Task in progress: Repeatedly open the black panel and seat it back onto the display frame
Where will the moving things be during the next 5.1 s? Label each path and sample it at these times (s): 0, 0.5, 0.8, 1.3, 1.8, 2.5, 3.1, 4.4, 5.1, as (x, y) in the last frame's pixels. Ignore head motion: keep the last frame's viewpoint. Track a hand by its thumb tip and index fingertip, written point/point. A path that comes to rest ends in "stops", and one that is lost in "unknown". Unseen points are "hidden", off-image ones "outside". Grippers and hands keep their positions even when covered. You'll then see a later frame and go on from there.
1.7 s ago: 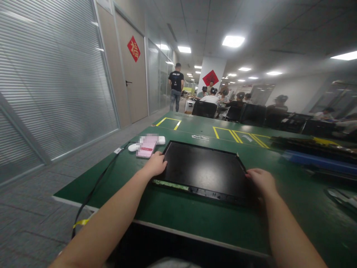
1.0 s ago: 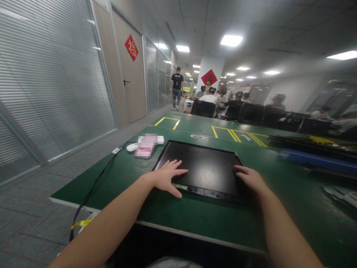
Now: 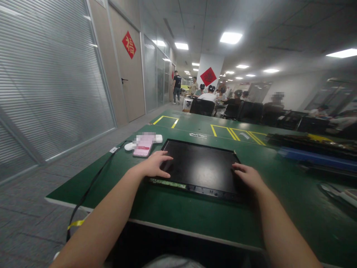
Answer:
left hand: (169, 177)/(173, 160) (170, 181)/(177, 165) (171, 180)/(177, 169) (171, 180)/(177, 170) (168, 160)/(168, 155) (158, 159)/(161, 159) (164, 151)/(162, 146) (165, 154)/(167, 148) (168, 155)/(166, 151)
right hand: (236, 171)/(232, 166) (235, 173)/(230, 168) (235, 173)/(230, 168) (235, 173)/(230, 169) (242, 168)/(238, 166) (244, 172)/(243, 171) stops

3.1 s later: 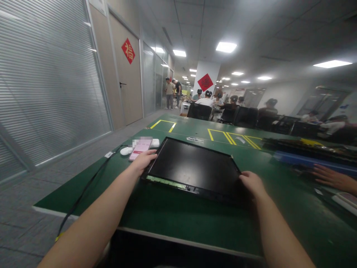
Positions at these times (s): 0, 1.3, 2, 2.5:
flat black display panel: (196, 167) (196, 165) (196, 166) (198, 159)

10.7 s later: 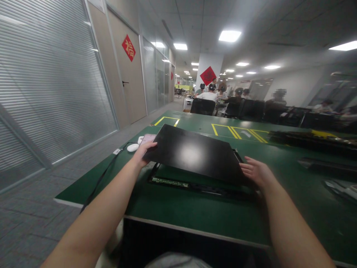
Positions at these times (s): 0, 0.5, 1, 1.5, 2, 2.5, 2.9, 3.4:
flat black display panel: (195, 151) (198, 154) (199, 156) (199, 158) stops
left hand: (158, 145)/(161, 141) (163, 149)/(165, 144) (166, 152)/(169, 147) (168, 154)/(170, 148) stops
right hand: (246, 163)/(244, 158) (247, 164)/(250, 157) (249, 165)/(250, 160) (250, 167)/(249, 164) stops

